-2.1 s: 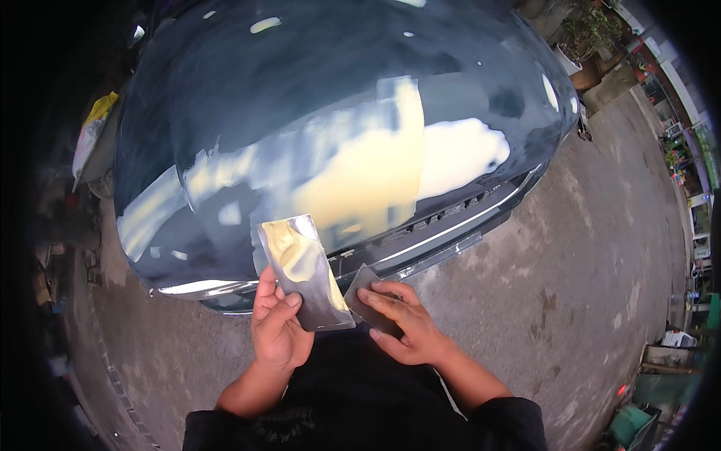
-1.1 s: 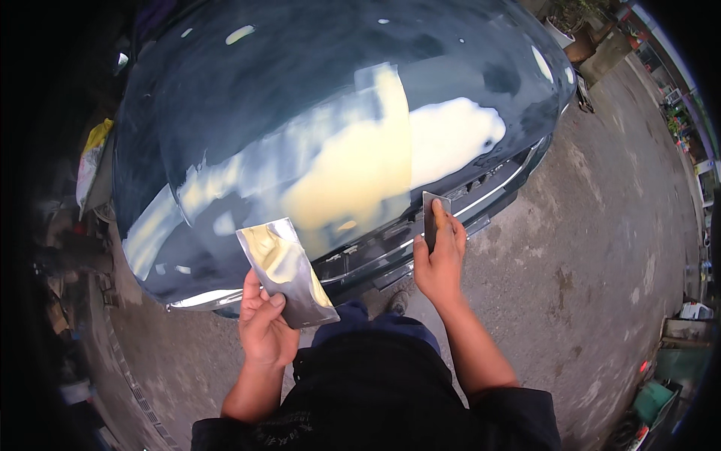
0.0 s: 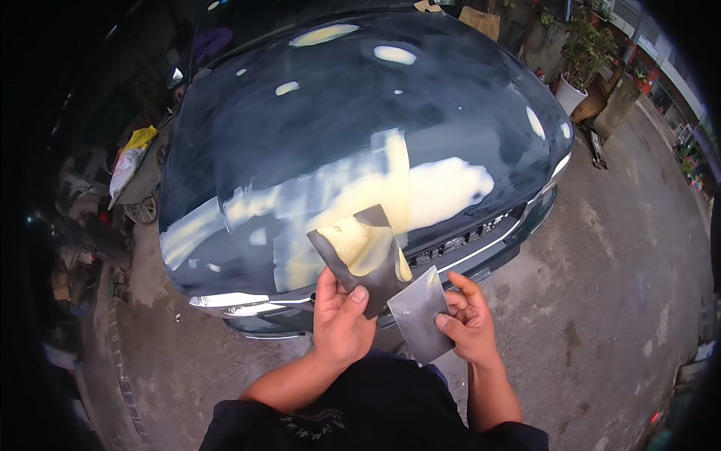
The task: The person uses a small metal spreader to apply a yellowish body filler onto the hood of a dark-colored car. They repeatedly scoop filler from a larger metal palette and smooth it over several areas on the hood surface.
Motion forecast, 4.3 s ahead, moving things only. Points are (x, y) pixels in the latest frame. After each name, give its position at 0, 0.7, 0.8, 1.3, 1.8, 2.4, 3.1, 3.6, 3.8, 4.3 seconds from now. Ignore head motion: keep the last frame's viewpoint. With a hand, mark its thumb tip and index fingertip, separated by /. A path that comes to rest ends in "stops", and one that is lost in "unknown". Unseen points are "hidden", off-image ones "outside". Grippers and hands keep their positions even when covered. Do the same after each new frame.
large metal filler palette: (360, 259) (413, 284) (411, 283) (406, 241) (378, 260) (381, 291) (371, 293) (348, 289) (344, 289) (338, 287)
small metal spreader: (424, 315) (485, 268) (463, 283) (463, 231) (463, 170) (424, 142) (421, 195) (423, 229) (424, 241) (422, 260)
left hand: (360, 294)/(347, 248) (393, 288)/(405, 267) (395, 285)/(409, 263) (390, 256)/(395, 227) (357, 277)/(360, 251) (361, 302)/(369, 283) (352, 302)/(359, 282) (330, 299)/(334, 277) (327, 299)/(329, 276) (321, 300)/(322, 274)
right hand: (437, 323)/(450, 273) (493, 304)/(514, 247) (476, 312)/(473, 260) (467, 268)/(457, 225) (474, 189)/(462, 151) (438, 153)/(423, 136) (432, 219)/(419, 185) (426, 255)/(417, 219) (425, 266)/(418, 232) (419, 279)/(413, 256)

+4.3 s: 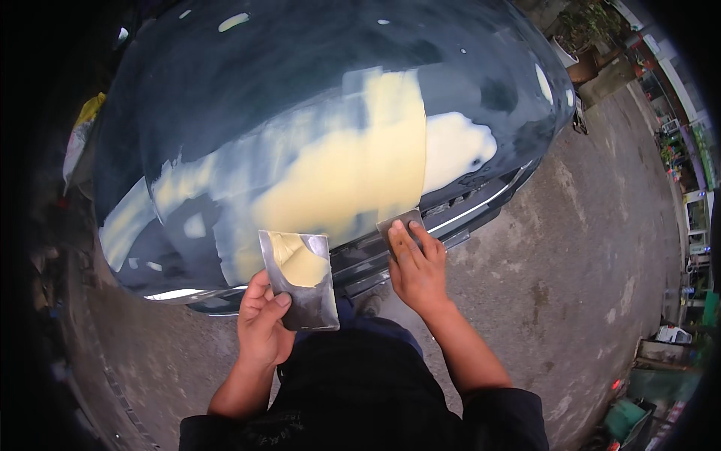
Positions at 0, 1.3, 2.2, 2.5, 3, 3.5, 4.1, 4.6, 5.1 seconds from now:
large metal filler palette: (301, 280) (283, 265) (279, 268) (278, 271) (311, 267) (287, 236) (283, 262) (287, 259) (282, 266)
small metal spreader: (401, 233) (407, 85) (388, 216) (386, 240) (371, 311) (360, 265) (387, 83) (368, 115) (373, 177)
left hand: (282, 299)/(280, 264) (271, 289)/(264, 247) (265, 290)/(259, 249) (265, 293)/(258, 252) (297, 289)/(289, 246) (284, 275)/(262, 234) (272, 288)/(263, 249) (275, 285)/(269, 248) (271, 290)/(262, 250)
right hand: (397, 254)/(392, 230) (422, 106)/(411, 76) (386, 249)/(377, 209) (382, 262)/(375, 234) (370, 349)/(362, 297) (374, 304)/(350, 262) (398, 101)/(388, 69) (383, 137)/(368, 103) (379, 214)/(365, 166)

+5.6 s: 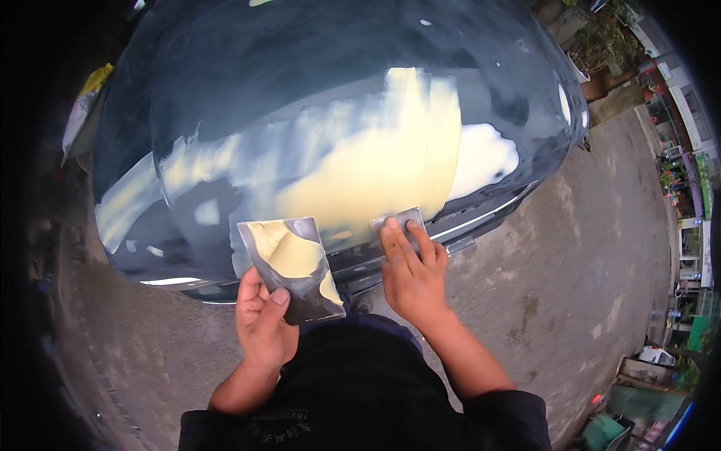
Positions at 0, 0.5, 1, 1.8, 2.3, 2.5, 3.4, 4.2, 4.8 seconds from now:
small metal spreader: (398, 231) (391, 273) (452, 151) (404, 141) (396, 230) (391, 247) (477, 94) (416, 211) (401, 253)
left hand: (279, 296)/(268, 253) (292, 293)/(285, 252) (279, 290)/(268, 237) (286, 289)/(281, 242) (280, 299)/(275, 254) (280, 301)/(274, 255) (283, 290)/(273, 241) (281, 294)/(277, 248) (279, 304)/(273, 254)
right hand: (394, 261)/(387, 229) (381, 305)/(386, 269) (442, 188)/(448, 135) (408, 177)/(397, 130) (390, 260)/(382, 230) (385, 272)/(377, 244) (481, 117)/(483, 84) (409, 245)/(406, 203) (393, 273)/(396, 247)

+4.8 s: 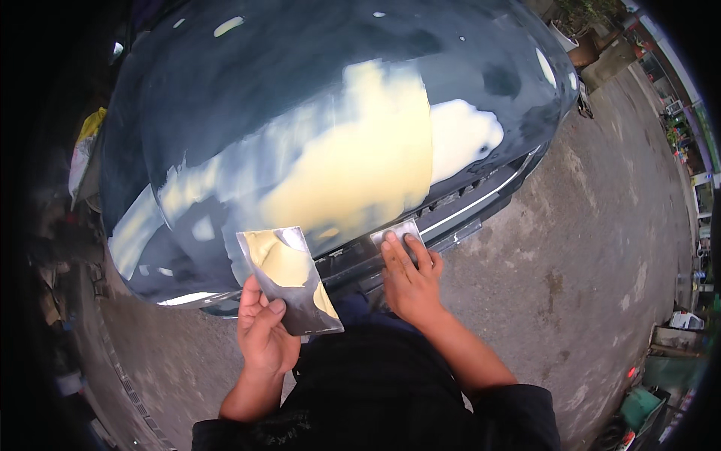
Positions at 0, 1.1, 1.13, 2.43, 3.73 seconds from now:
large metal filler palette: (290, 281) (277, 309) (276, 308) (253, 284) (400, 314)
small metal spreader: (398, 245) (422, 215) (410, 224) (333, 295) (479, 317)
left hand: (275, 307)/(266, 261) (267, 333)/(255, 292) (267, 331)/(256, 289) (240, 305)/(238, 263) (382, 321)/(403, 292)
right hand: (393, 266)/(390, 240) (408, 240)/(425, 203) (397, 247)/(412, 210) (318, 325)/(330, 282) (492, 328)/(535, 265)

